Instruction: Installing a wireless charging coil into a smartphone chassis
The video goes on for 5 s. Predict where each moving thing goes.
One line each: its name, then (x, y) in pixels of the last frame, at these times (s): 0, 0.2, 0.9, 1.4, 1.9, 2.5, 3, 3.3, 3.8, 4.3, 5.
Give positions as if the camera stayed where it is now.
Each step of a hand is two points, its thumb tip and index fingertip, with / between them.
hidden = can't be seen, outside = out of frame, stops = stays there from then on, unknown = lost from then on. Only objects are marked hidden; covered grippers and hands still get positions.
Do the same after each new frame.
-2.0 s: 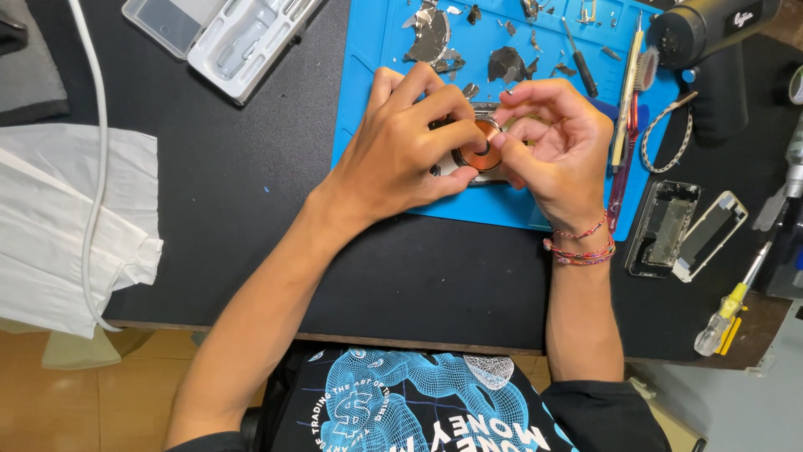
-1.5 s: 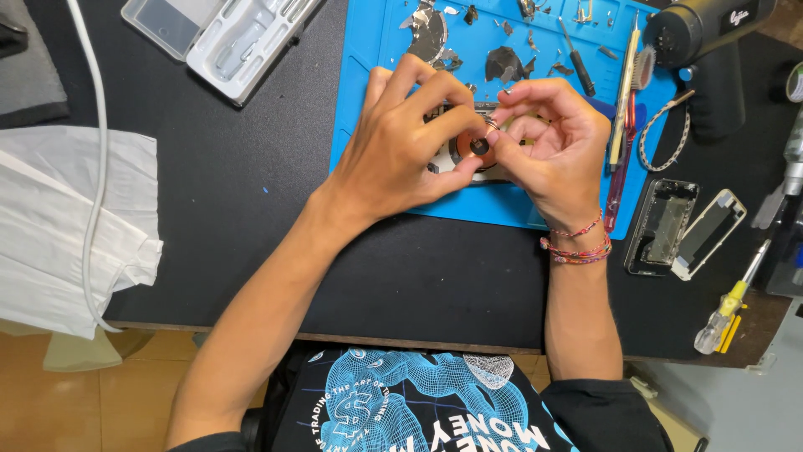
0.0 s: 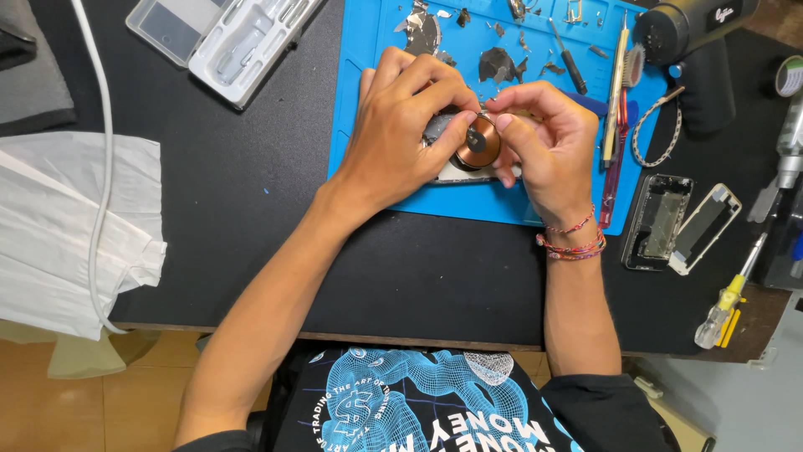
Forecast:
left hand: (471, 112)/(470, 119) (471, 116)/(470, 119) (477, 118)/(472, 119) (478, 118)/(470, 119) (484, 110)/(477, 115) (481, 108)/(476, 122) (479, 102)/(474, 122) (478, 103)/(471, 117) (493, 111)/(472, 121) (473, 103)/(469, 125) (477, 100)/(477, 116)
right hand: (499, 116)/(496, 110) (489, 121)/(494, 126) (478, 121)/(492, 122) (482, 122)/(492, 123) (485, 118)/(498, 122) (489, 125)/(492, 119) (481, 121)/(495, 118) (482, 121)/(491, 116) (484, 123)/(487, 120) (473, 122)/(499, 104) (472, 124)/(482, 119)

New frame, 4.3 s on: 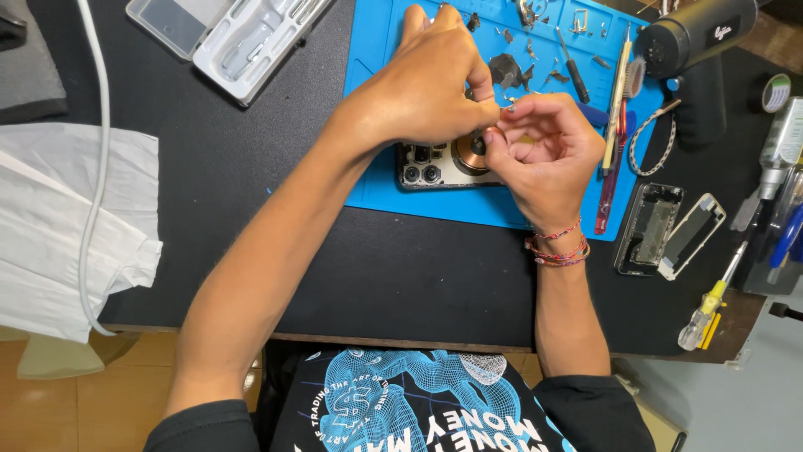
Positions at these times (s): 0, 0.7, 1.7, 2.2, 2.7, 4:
left hand: (486, 109)/(481, 130) (490, 107)/(489, 122) (474, 109)/(480, 118) (478, 88)/(473, 101) (467, 54)/(468, 49) (469, 109)/(461, 125)
right hand: (485, 129)/(513, 112) (483, 130)/(495, 126) (484, 129)/(499, 117) (484, 130)/(501, 115) (485, 129)/(505, 111) (484, 129)/(506, 107)

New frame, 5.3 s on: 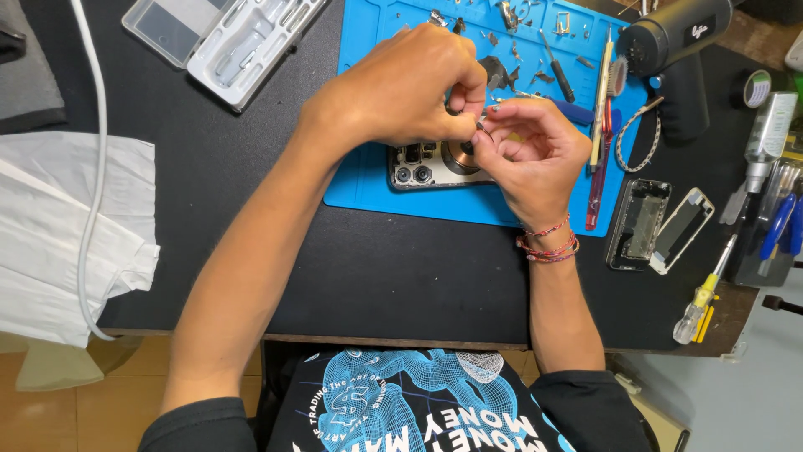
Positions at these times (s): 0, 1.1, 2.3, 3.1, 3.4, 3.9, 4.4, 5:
left hand: (460, 116)/(455, 124) (473, 139)/(454, 135) (468, 136)/(442, 138) (450, 75)/(426, 87) (451, 75)/(441, 80) (442, 82)/(454, 107) (489, 96)/(482, 97) (469, 73)/(465, 69)
right hand: (473, 131)/(495, 112) (468, 144)/(493, 125) (463, 145)/(485, 128) (471, 134)/(497, 111) (472, 131)/(499, 111) (478, 125)/(504, 104) (486, 116)/(503, 100) (485, 117)/(501, 98)

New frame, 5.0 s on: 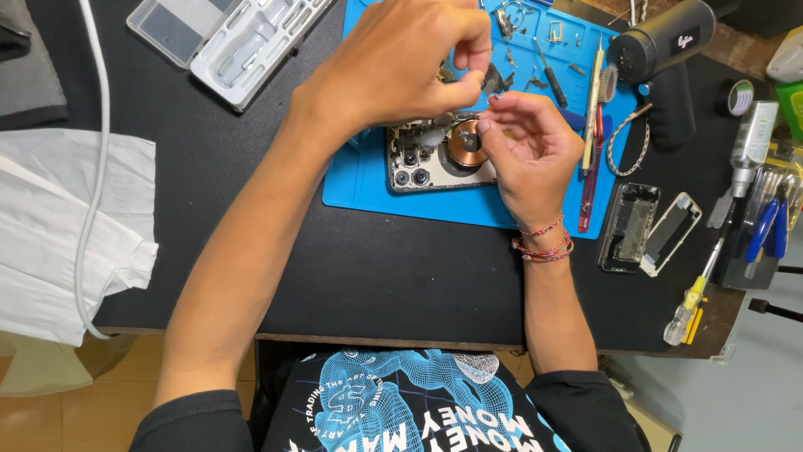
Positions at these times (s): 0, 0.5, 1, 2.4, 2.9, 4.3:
left hand: (466, 76)/(462, 72) (488, 80)/(473, 82) (469, 51)/(474, 56) (510, 93)/(457, 99) (511, 96)/(460, 94) (516, 98)/(466, 96)
right hand: (481, 119)/(496, 101) (480, 119)/(492, 102) (480, 119)/(493, 102) (506, 110)/(502, 105) (508, 105)/(499, 113) (513, 105)/(505, 116)

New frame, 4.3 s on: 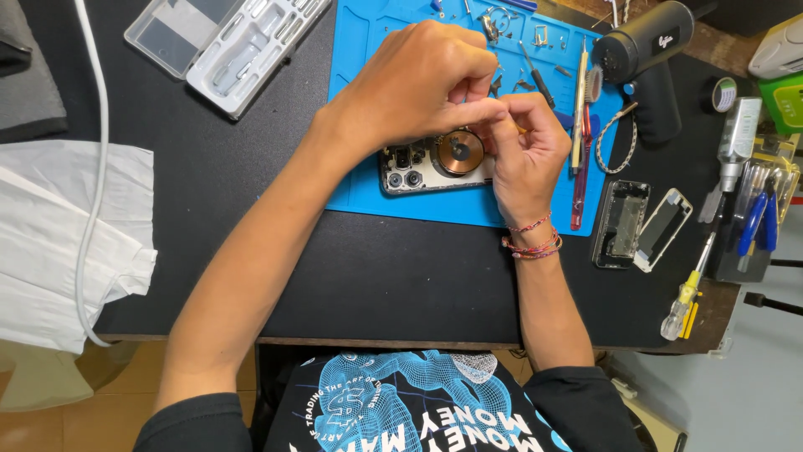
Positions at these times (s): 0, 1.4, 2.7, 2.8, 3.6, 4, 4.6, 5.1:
left hand: (501, 99)/(453, 97) (422, 36)/(437, 34) (446, 152)/(455, 131) (452, 159)/(458, 138) (449, 134)/(441, 127) (443, 116)/(433, 130) (446, 110)/(439, 124) (446, 166)/(447, 147)
right hand: (499, 105)/(492, 116) (475, 129)/(478, 106) stops

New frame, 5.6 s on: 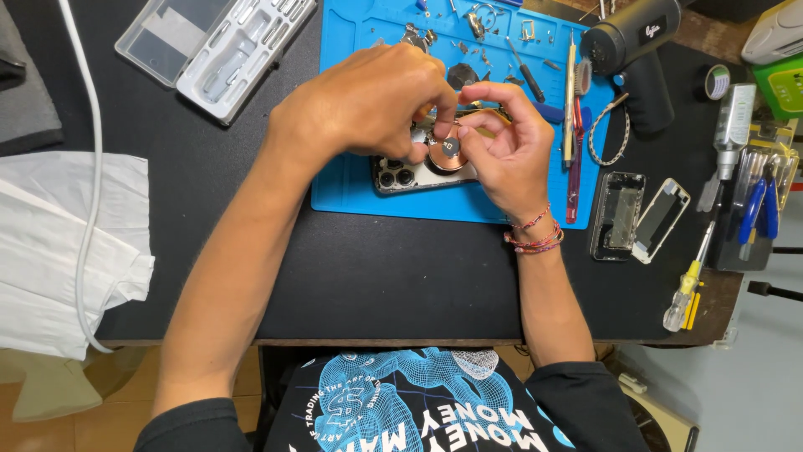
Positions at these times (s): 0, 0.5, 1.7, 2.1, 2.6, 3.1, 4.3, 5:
left hand: (437, 165)/(433, 137) (411, 164)/(411, 144) (438, 152)/(446, 158) (414, 161)/(403, 167) (408, 152)/(444, 167) (401, 158)/(438, 165) (413, 127)/(420, 130) (419, 124)/(422, 120)
right hand: (460, 124)/(467, 97) (460, 125)/(468, 95) (475, 122)/(469, 94) (475, 122)/(469, 96) (476, 123)/(469, 95) (476, 120)/(469, 93) (474, 121)/(470, 94) (455, 127)/(468, 96)

